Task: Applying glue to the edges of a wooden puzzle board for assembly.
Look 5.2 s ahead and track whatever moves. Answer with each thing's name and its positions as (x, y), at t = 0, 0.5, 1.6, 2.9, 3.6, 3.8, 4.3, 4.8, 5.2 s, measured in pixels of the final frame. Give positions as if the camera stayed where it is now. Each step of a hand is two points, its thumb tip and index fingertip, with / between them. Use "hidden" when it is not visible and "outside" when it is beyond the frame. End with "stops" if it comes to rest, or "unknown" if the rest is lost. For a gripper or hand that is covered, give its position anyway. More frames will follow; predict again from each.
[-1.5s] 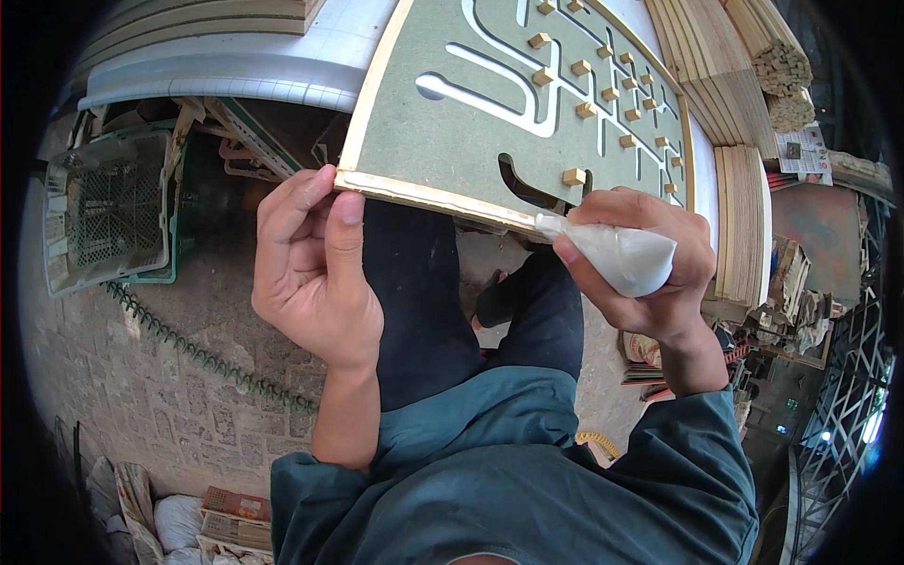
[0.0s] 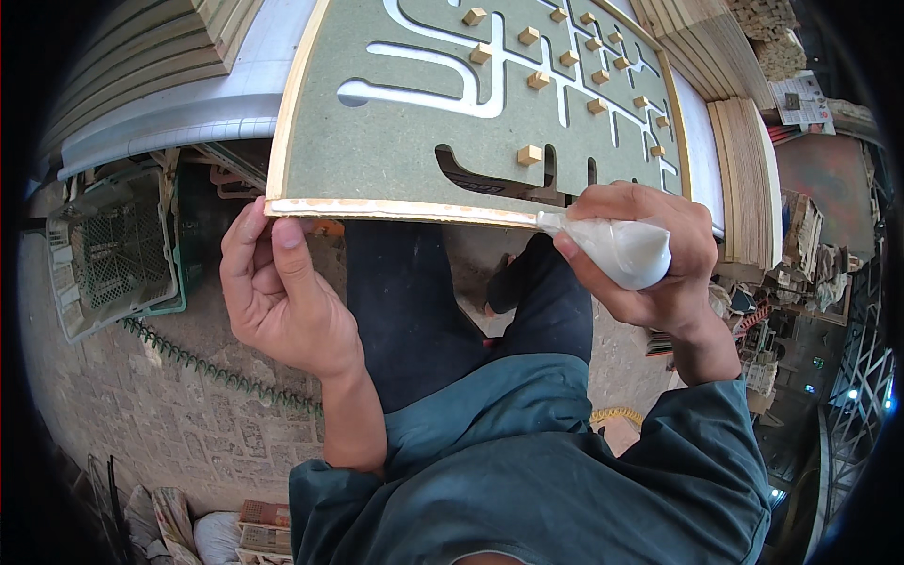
wood-framed green maze puzzle board: (508, 88) (510, 89) (514, 93) (513, 90) (510, 90) (505, 89) (497, 89) (485, 92) (473, 92)
white plastic glue piping bag: (621, 249) (632, 251) (650, 257) (669, 263) (678, 266) (682, 266) (689, 268) (695, 269) (698, 270)
left hand: (282, 225)/(254, 202) (272, 231)/(251, 205) (257, 239)/(243, 214) (244, 245)/(233, 219) (234, 245)/(224, 220) (230, 248)/(222, 223) (227, 244)/(214, 219) (217, 246)/(206, 221) (214, 247)/(202, 222)
right hand: (567, 248)/(575, 222) (583, 253)/(591, 224) (606, 254)/(616, 234) (633, 259)/(643, 240) (644, 261)/(656, 243) (650, 258)/(661, 245) (662, 257)/(670, 249) (669, 258)/(677, 252) (673, 259)/(682, 254)

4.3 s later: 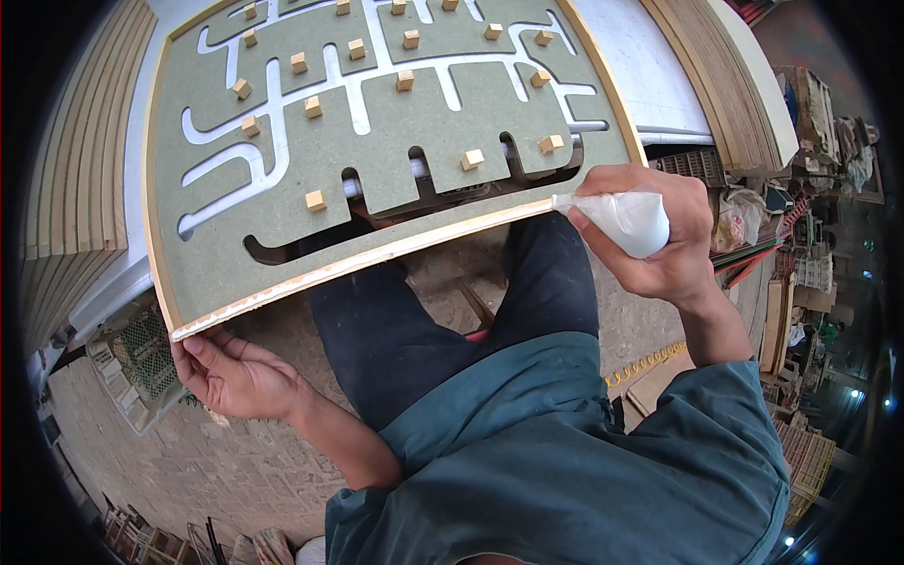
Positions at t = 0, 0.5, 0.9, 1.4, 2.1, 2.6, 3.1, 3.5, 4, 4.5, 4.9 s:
wood-framed green maze puzzle board: (356, 102) (359, 105) (356, 108) (356, 109) (373, 113) stops
white plastic glue piping bag: (627, 220) (644, 216) (654, 214) (666, 212) (680, 207) (689, 207) (699, 203) (694, 211) (677, 209) (689, 206) (696, 207)
right hand: (582, 218)/(589, 204) (602, 212)/(609, 201) (614, 209)/(623, 199) (628, 209)/(636, 199) (645, 201)/(653, 192) (655, 200)/(665, 194) (668, 198)/(675, 190) (653, 203)/(663, 193) (638, 204)/(647, 195) (653, 201)/(662, 189) (662, 200)/(669, 192)

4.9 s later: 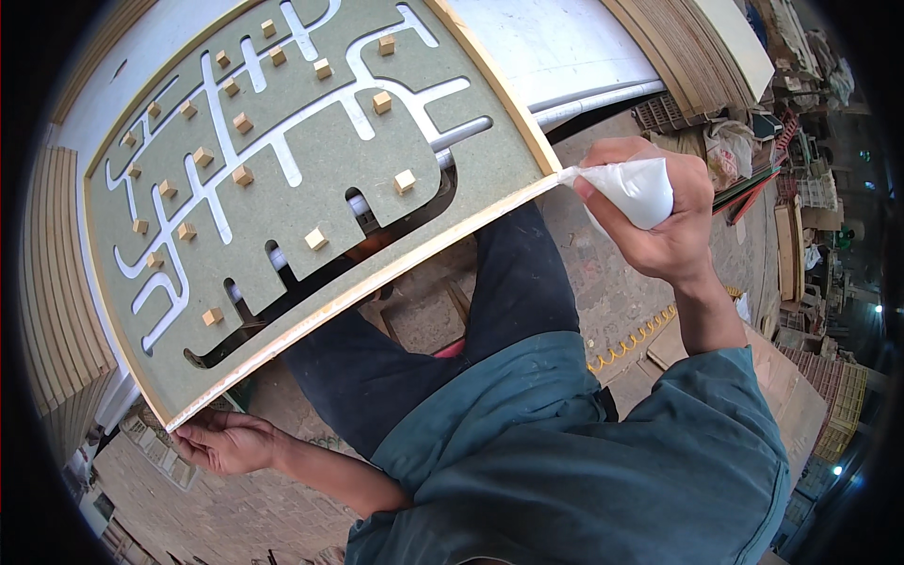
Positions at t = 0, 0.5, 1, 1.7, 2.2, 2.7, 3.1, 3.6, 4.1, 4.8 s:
wood-framed green maze puzzle board: (268, 184) (247, 162) (247, 162) (247, 162) (247, 162) (247, 162) (238, 158) (304, 218) (317, 212) (270, 286)
white plastic glue piping bag: (633, 189) (683, 152) (726, 189) (800, 241) hidden (704, 6) (607, 177) (632, 149) (656, 140) (505, 1)
left hand: (179, 434)/(169, 420) (365, 348)/(360, 334) (463, 263)/(444, 262) (473, 244)/(457, 244) (467, 258)/(443, 251) (170, 444)/(179, 415) (125, 415)/(142, 375) (238, 499)/(272, 442) (195, 437)/(229, 369) (315, 540)/(304, 469)
right hand: (585, 192)/(591, 179) (658, 137)/(654, 127) (742, 153)/(708, 125) (861, 249)/(808, 104) unknown

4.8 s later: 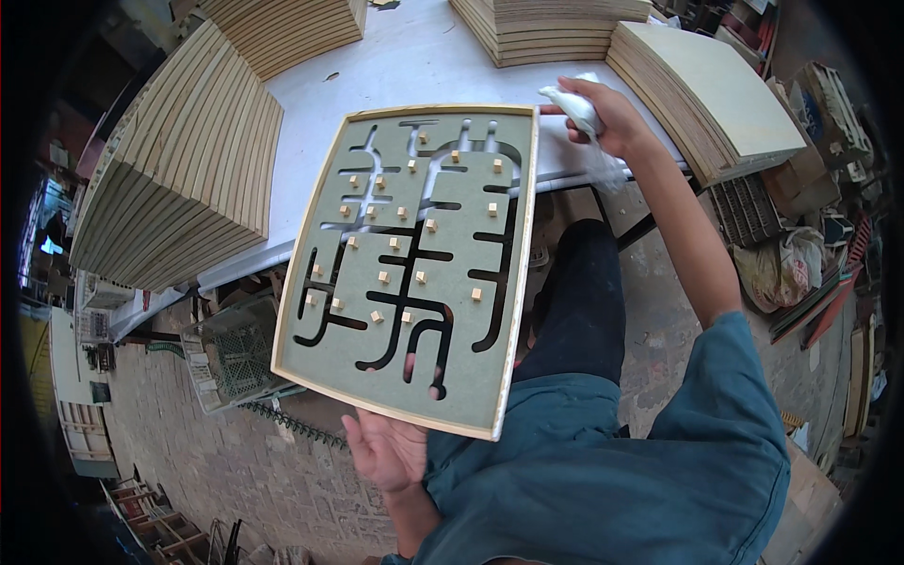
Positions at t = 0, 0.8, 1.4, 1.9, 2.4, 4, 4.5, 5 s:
wood-framed green maze puzzle board: (410, 243) (414, 220) (410, 220) (398, 163) (404, 160) (402, 129) stops
white plastic glue piping bag: (576, 110) (588, 108) (614, 137) (586, 124) (402, 241) (311, 274) stops
left hand: (337, 414)/(366, 365) (446, 357)/(436, 323) (445, 352)/(440, 308) (409, 263)/(420, 226) (418, 287)/(453, 253) (409, 251)/(423, 248) (404, 249)/(419, 245) (405, 247)/(417, 242)
right hand: (564, 78)/(556, 90) (568, 78)/(564, 88) (599, 107)/(595, 117) (575, 90)/(561, 111) (379, 245)/(393, 237) (308, 288)/(308, 269) (307, 284)/(306, 266) (311, 282)/(311, 263)

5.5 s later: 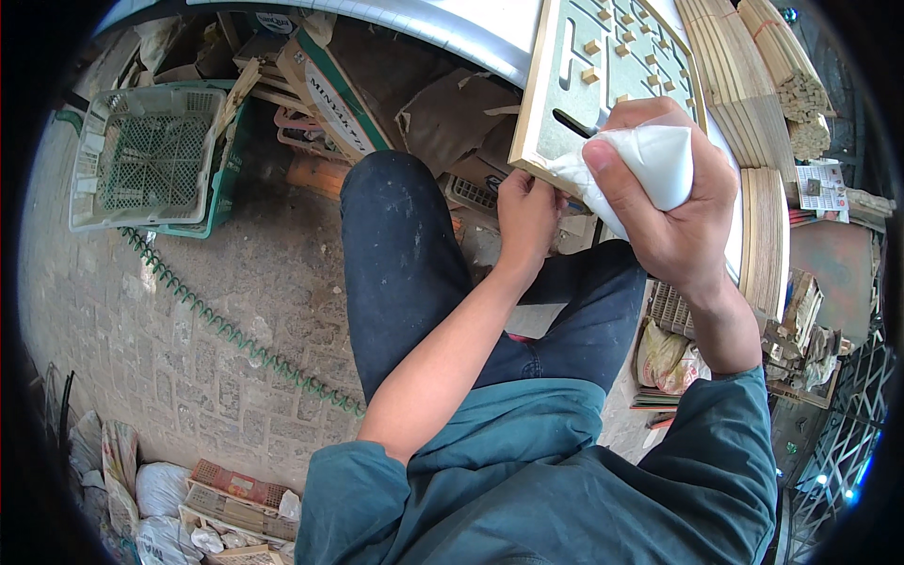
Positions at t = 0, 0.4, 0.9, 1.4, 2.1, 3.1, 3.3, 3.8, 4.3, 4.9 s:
wood-framed green maze puzzle board: (617, 59) (621, 58) (618, 58) (620, 61) (622, 65) (618, 82) (618, 84) (616, 87) (615, 88) (609, 91)
white plastic glue piping bag: (641, 165) (654, 159) (642, 156) (637, 149) (649, 165) (662, 185) (665, 187) (671, 196) (677, 203) hidden
right hand: (597, 155)/(608, 143) (605, 147)/(618, 130) (590, 150)/(602, 137) (585, 142)/(597, 127) (599, 157)/(613, 127) (622, 174)/(633, 152) (627, 178)/(637, 150) (637, 190)/(644, 164) (645, 195)/(653, 177) unknown

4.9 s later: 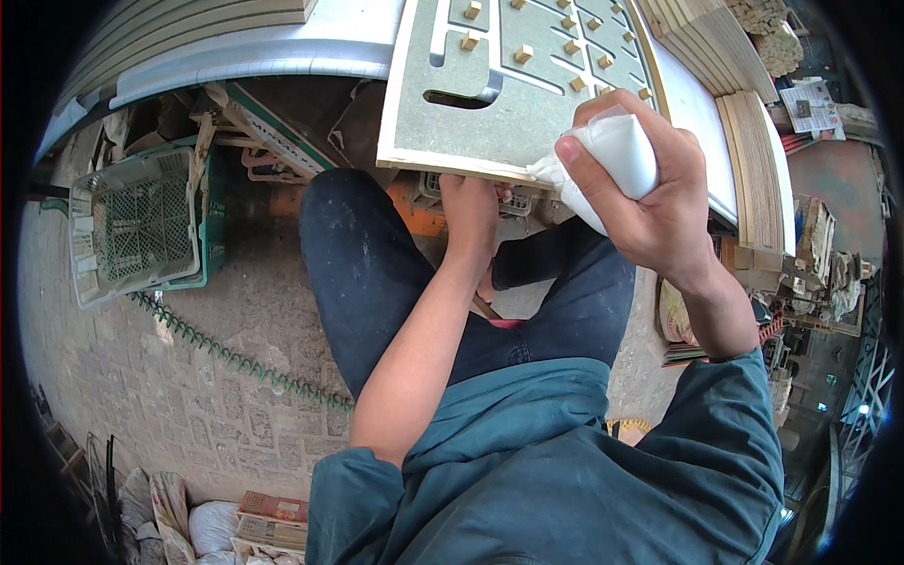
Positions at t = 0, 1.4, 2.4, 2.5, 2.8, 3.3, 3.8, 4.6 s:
wood-framed green maze puzzle board: (525, 49) (519, 57) (510, 58) (509, 58) (508, 59) (507, 60) (504, 57) (498, 59)
white plastic glue piping bag: hidden (647, 180) (669, 193) (670, 195) (675, 197) (685, 205) (693, 210) (705, 217)
left hand: (483, 157)/(504, 161) (476, 155)/(487, 152) (471, 152)/(483, 152) (469, 152)/(481, 152) (468, 152)/(480, 154) stops

